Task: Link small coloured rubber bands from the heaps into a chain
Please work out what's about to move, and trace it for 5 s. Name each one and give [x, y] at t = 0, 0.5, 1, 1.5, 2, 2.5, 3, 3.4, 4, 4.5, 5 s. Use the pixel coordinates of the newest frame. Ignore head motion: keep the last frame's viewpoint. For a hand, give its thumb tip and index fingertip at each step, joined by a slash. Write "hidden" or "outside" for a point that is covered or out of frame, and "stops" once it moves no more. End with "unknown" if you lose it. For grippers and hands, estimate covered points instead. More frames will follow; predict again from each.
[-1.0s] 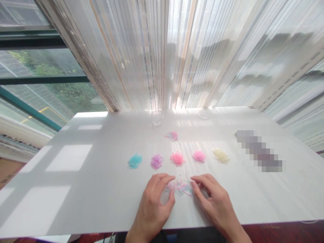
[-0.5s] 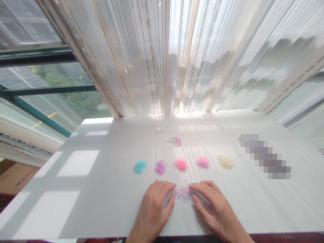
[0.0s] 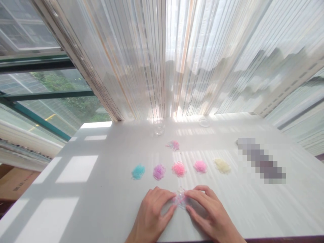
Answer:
teal rubber band: hidden hidden hidden hidden hidden hidden hidden hidden [190, 210] [133, 172] [131, 175]
left hand: [174, 202]/[176, 199] [175, 204]/[177, 200] [182, 209]/[180, 192] [177, 207]/[178, 199] [179, 208]/[179, 200] [191, 205]/[194, 201] [188, 205]/[191, 205] [184, 203]/[186, 202] [184, 211]/[189, 213] [132, 174]/[133, 173] [128, 175]/[129, 175]
right hand: [191, 205]/[185, 195] [192, 204]/[186, 196] [189, 207]/[183, 195] [194, 208]/[192, 205] [197, 205]/[194, 208] [199, 207]/[196, 207] [200, 207]/[195, 206] [200, 206]/[196, 203] [197, 211]/[194, 209] [200, 205]/[197, 203] [198, 205]/[195, 205]

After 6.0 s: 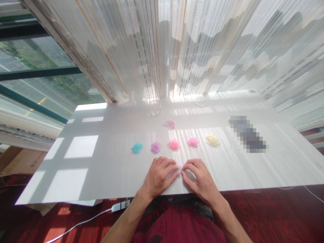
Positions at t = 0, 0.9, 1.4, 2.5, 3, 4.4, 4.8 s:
teal rubber band: hidden hidden hidden [182, 176] [181, 177] [130, 148] [133, 150]
left hand: [177, 172]/[179, 169] [176, 172]/[179, 169] [177, 172]/[179, 169] [180, 178]/[183, 178] [179, 179]/[182, 177] [129, 150]/[128, 148] [131, 150]/[130, 148]
right hand: [184, 171]/[183, 172] [184, 172]/[181, 169] [190, 171]/[188, 171] [186, 178]/[183, 177] [184, 180]/[182, 179] [187, 170]/[184, 170] [185, 171]/[182, 171]

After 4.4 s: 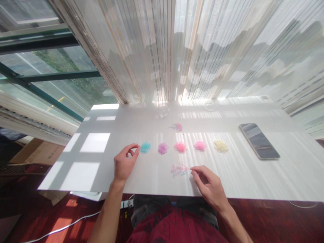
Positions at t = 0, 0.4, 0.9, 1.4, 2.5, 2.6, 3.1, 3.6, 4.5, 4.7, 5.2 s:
teal rubber band: hidden hidden hidden hidden hidden hidden [180, 176] [183, 176] [170, 172] [146, 153] [142, 146]
left hand: [138, 148]/[138, 147] [140, 149]/[139, 147] [169, 174]/[169, 167] [176, 175]/[178, 173] [187, 177]/[187, 180] [185, 177]/[185, 180] [180, 174]/[178, 181] [181, 179]/[183, 176] [166, 172]/[168, 173] [146, 155]/[147, 154] [140, 147]/[142, 145]
right hand: [194, 173]/[190, 173] [192, 173]/[188, 173] [192, 174]/[188, 171] [189, 174]/[188, 174] [193, 174]/[190, 173] [193, 174]/[189, 172] [190, 180]/[187, 172] [186, 179]/[183, 179] [186, 178]/[185, 182] [192, 175]/[189, 178] [192, 173]/[189, 173]

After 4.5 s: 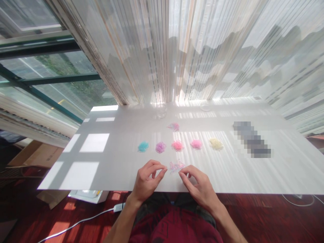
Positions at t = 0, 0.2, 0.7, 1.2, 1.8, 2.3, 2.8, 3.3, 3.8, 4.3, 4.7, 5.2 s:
teal rubber band: [167, 168] [144, 150] [140, 144] hidden hidden hidden hidden hidden hidden hidden hidden hidden
coral rubber band: hidden hidden hidden hidden hidden hidden hidden hidden [183, 168] [198, 146] [182, 146] [180, 147]
left hand: [163, 168]/[165, 169] [144, 153]/[145, 152] [138, 145]/[140, 144] [136, 145]/[138, 141] [174, 171]/[175, 167] [173, 170]/[175, 169] [176, 169]/[179, 169] [178, 168]/[180, 168] [177, 168]/[179, 168] [175, 166]/[177, 165] stops
right hand: [182, 173]/[181, 178] [187, 170]/[185, 174] [188, 169]/[185, 169] [188, 169]/[185, 169] [185, 170]/[183, 166] [183, 172]/[180, 167] [186, 171]/[181, 168] [187, 171]/[181, 167] [186, 170]/[183, 169] [200, 147]/[200, 148] [185, 147]/[185, 147] [181, 147]/[180, 149]

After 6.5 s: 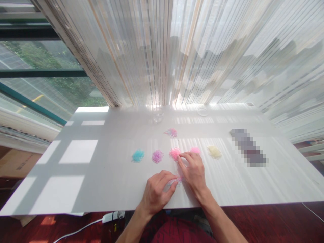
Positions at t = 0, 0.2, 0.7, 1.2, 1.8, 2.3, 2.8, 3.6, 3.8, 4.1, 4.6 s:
pink rubber band: hidden hidden hidden hidden hidden [175, 178] [173, 178] [181, 182] [180, 184] [182, 182] [202, 152]
left hand: [175, 181]/[178, 179] [175, 181]/[178, 180] [174, 179]/[175, 175] [175, 176]/[177, 176] [175, 179]/[178, 178] [173, 178]/[175, 179] [171, 179]/[172, 179] [173, 186]/[174, 174] [177, 187]/[179, 184] [175, 184]/[178, 184] [169, 179]/[170, 178]
right hand: [180, 156]/[178, 157] [180, 156]/[179, 157] [187, 176]/[185, 172] [184, 179]/[183, 175] [183, 181]/[180, 174] [178, 180]/[176, 178] [178, 181]/[175, 180] [184, 184]/[181, 185] [185, 185]/[182, 185] [185, 184]/[183, 186] [203, 153]/[202, 153]

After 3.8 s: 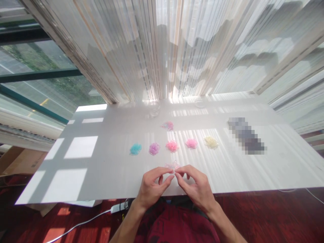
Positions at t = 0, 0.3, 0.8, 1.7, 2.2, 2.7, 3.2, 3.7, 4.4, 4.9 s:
pink rubber band: [174, 173] [176, 171] [196, 142] [195, 144] hidden hidden hidden hidden hidden hidden
left hand: [171, 176]/[173, 172] [170, 173]/[172, 172] [164, 169]/[165, 168] [164, 167]/[165, 167] [165, 169]/[167, 164] [165, 170]/[167, 168] [169, 170]/[170, 166] [174, 171]/[176, 170] [173, 171]/[174, 171] [171, 169]/[171, 168]
right hand: [178, 173]/[175, 173] [179, 173]/[176, 174] [198, 143]/[197, 144] [198, 147]/[193, 144] [194, 159]/[190, 156] [178, 166]/[175, 164] [180, 166]/[177, 167] [180, 170]/[177, 171] [179, 170]/[176, 171] [177, 169]/[176, 169]

